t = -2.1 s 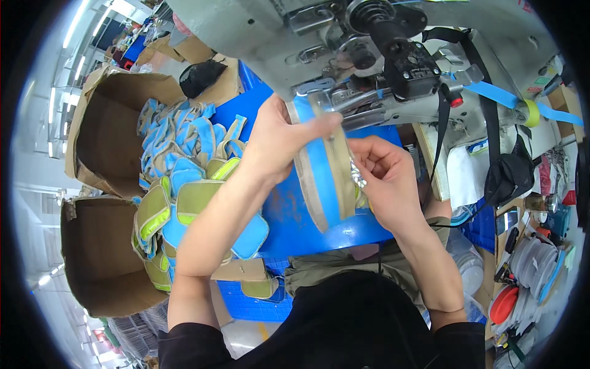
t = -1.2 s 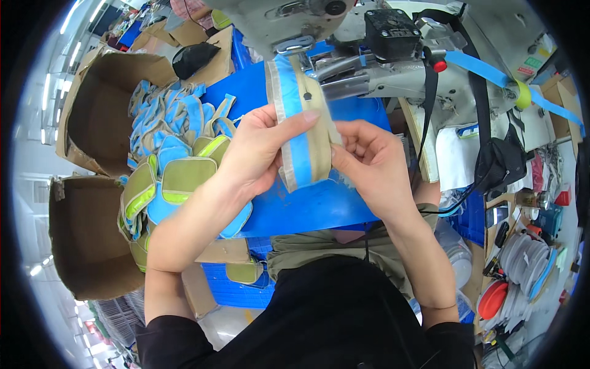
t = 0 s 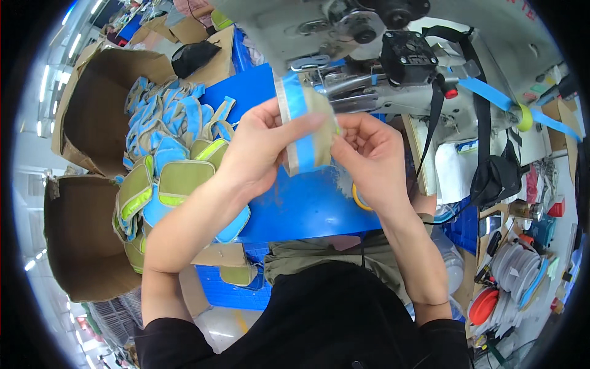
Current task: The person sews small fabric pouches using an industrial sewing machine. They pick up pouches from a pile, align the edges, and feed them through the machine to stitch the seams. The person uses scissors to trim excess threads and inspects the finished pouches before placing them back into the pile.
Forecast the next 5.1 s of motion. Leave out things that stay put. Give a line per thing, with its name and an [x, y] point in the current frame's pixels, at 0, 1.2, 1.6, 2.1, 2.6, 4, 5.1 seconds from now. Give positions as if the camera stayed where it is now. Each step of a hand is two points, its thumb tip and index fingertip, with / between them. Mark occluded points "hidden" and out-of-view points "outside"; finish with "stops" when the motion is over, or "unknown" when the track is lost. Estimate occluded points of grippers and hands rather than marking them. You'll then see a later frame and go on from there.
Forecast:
blue and khaki fabric pouch: [306, 125] [299, 113] [301, 112] [304, 114] [300, 114] [306, 126] [307, 123]
left hand: [318, 114]/[317, 105] [305, 111]/[310, 106] [317, 121]/[317, 104] [318, 108]/[316, 94] [311, 113]/[312, 97] [300, 105]/[308, 102] [318, 111]/[313, 101]
right hand: [331, 141]/[327, 125] [317, 137]/[325, 119] [316, 136]/[324, 106] [321, 133]/[324, 110] [317, 132]/[322, 113] [324, 141]/[319, 119] [326, 151]/[323, 131]

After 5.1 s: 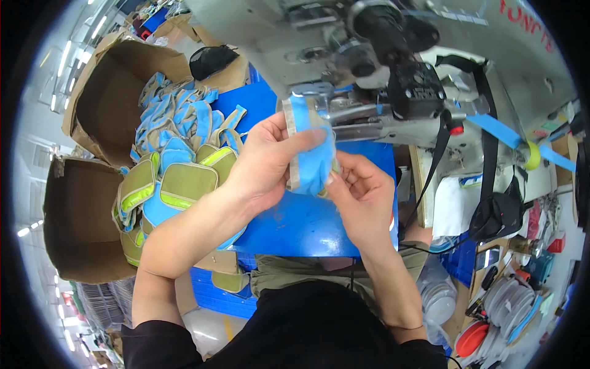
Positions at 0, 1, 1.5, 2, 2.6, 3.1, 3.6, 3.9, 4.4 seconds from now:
left hand: [321, 135]/[318, 124] [289, 124]/[312, 129] [308, 131]/[322, 140] [316, 126]/[327, 132] [310, 134]/[319, 134] [330, 128]/[330, 126] [310, 137]/[313, 127] [292, 124]/[306, 123] [313, 144]/[311, 132]
right hand: [325, 175]/[324, 155] [321, 159]/[318, 137] [331, 155]/[327, 137] [334, 152]/[331, 132] [325, 169]/[323, 145] [332, 160]/[330, 141] [321, 160]/[327, 141] [327, 154]/[332, 141] [332, 155]/[332, 147]

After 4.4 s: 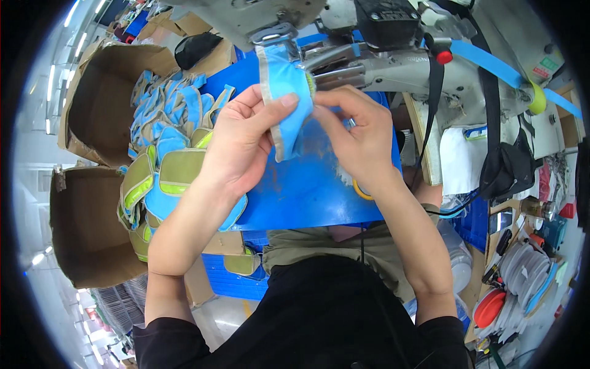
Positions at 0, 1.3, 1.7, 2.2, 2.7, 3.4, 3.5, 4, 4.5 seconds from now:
blue and khaki fabric pouch: [287, 100] [286, 102] [285, 96] [295, 104] [296, 122] [299, 120] [305, 117] [303, 122] [302, 134]
left hand: [291, 99]/[289, 89] [287, 93]/[288, 76] [297, 98]/[292, 78] [310, 88]/[298, 65] [308, 83]/[297, 62] [323, 120]/[318, 100] [326, 126]/[322, 107] [329, 162]/[328, 152] [284, 59]/[292, 62]
right hand: [315, 110]/[313, 101] [313, 108]/[311, 94] [301, 116]/[309, 98] [310, 114]/[318, 99] [311, 107]/[315, 91] [367, 107]/[365, 101] [413, 80]/[404, 82] [321, 110]/[324, 98] [307, 107]/[303, 98]

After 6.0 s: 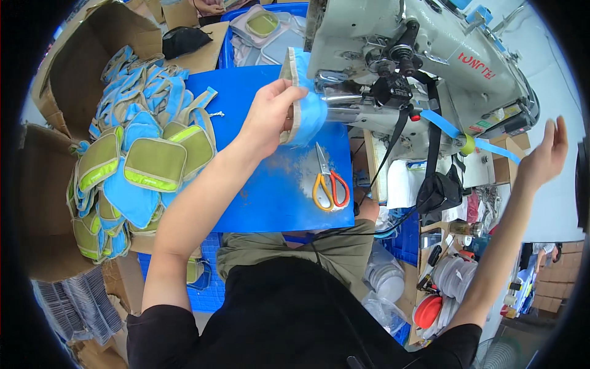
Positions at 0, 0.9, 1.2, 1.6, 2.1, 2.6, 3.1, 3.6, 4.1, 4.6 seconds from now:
blue and khaki fabric pouch: [303, 101] [286, 126] [286, 135] [265, 152] [264, 168] [269, 164] [291, 194] [289, 247] [289, 235] [288, 228]
scissors with red and yellow handles: [326, 175] [326, 175] [332, 175] [326, 188] [310, 178] [322, 180] stops
left hand: [312, 90]/[315, 90] [275, 122]/[286, 115] [271, 124]/[281, 119] [240, 138]/[259, 133] [229, 153]/[248, 147] [267, 192]/[277, 182] [254, 174]/[264, 154] [256, 232]/[282, 235] [256, 216]/[274, 225] [251, 201]/[265, 212]
right hand: [553, 124]/[559, 120] [360, 201]/[365, 190] [328, 199]/[338, 178] [321, 211]/[330, 185] [297, 193]/[313, 173] [300, 214]/[317, 166] [317, 202]/[319, 182] [323, 216]/[331, 227] [328, 205]/[328, 216] [320, 202]/[326, 221]

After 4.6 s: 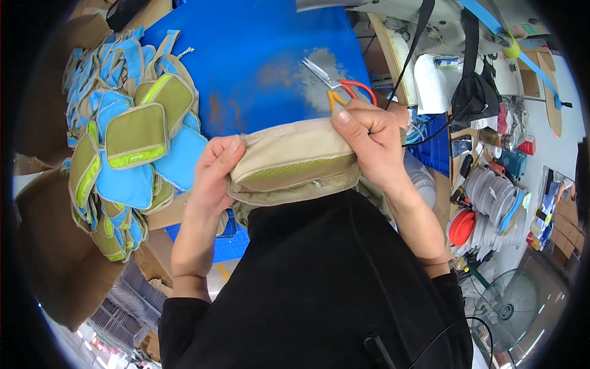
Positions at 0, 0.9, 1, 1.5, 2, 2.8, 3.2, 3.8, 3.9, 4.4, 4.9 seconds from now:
blue and khaki fabric pouch: [295, 163] [301, 178] [300, 178] [312, 147] [312, 153] [319, 170] [315, 173] [295, 140] [295, 140] [285, 152] [309, 135]
left hand: [236, 143]/[260, 151] [302, 167]/[314, 156] [302, 163]/[314, 155] [268, 150]/[267, 149] [273, 128]/[284, 106] [295, 175]/[307, 179] [302, 184]/[314, 182] [221, 119]/[254, 101] [220, 116]/[254, 99] [302, 106]/[310, 127] [256, 139]/[259, 126]
right hand: [331, 118]/[344, 140] [317, 127]/[337, 137] [318, 127]/[338, 136] [365, 108]/[363, 118] [346, 105]/[335, 136] [349, 125]/[375, 147] [346, 131]/[360, 154] [364, 111]/[340, 102] [364, 112]/[340, 105] [287, 120]/[299, 113] [379, 87]/[346, 88]

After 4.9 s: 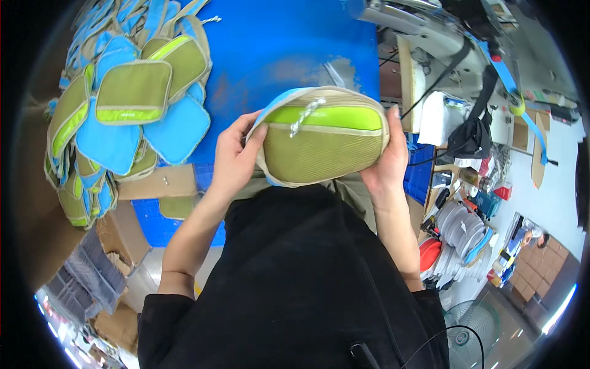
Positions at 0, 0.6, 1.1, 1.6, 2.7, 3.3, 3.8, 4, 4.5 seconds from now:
blue and khaki fabric pouch: [321, 137] [330, 147] [310, 126] [333, 147] [322, 153] [328, 170] [319, 171] [320, 168] [322, 151]
left hand: [266, 127]/[271, 114] [276, 134]/[311, 137] [251, 119]/[256, 111] [309, 124]/[311, 115] [265, 137]/[270, 137] [337, 163]/[331, 164] [332, 153]/[323, 169] [322, 141]/[313, 164] [267, 137]/[260, 128]
right hand: [398, 109]/[366, 101] [384, 107]/[359, 101] [395, 116]/[374, 106] [344, 141]/[335, 129] [371, 130]/[361, 126] [359, 147]/[361, 156] [360, 148]/[363, 155] [365, 145]/[366, 154] [375, 143]/[373, 136]

